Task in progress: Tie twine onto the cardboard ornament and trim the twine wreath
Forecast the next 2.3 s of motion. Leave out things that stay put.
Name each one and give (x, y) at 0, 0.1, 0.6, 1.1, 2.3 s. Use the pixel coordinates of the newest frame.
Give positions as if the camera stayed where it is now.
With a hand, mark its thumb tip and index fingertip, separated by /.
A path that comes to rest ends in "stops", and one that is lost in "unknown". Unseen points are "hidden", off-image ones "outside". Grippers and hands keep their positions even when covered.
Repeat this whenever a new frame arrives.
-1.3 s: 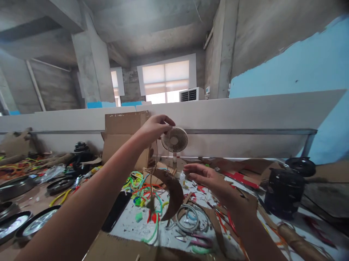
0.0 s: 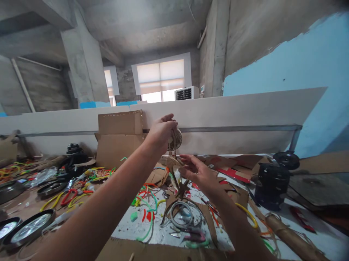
cardboard moon and star ornament with twine: (172, 168) (171, 167) (168, 170) (168, 170) (170, 183)
left hand: (177, 123)/(176, 115) (179, 123)/(179, 115) (178, 129)/(180, 116) (171, 130)/(174, 129) (171, 129)/(170, 135)
right hand: (179, 168)/(179, 157) (177, 169)/(178, 158) (181, 166)/(180, 165) (184, 163)/(182, 163) (189, 162)/(187, 155)

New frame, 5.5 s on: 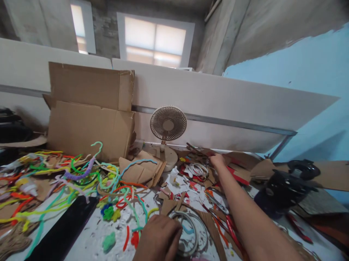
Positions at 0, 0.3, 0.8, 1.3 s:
left hand: (173, 231)/(181, 234) (188, 252)/(192, 254) outside outside
right hand: (207, 146)/(208, 145) (208, 163)/(206, 159) (175, 181)/(176, 171) (177, 178)/(179, 174)

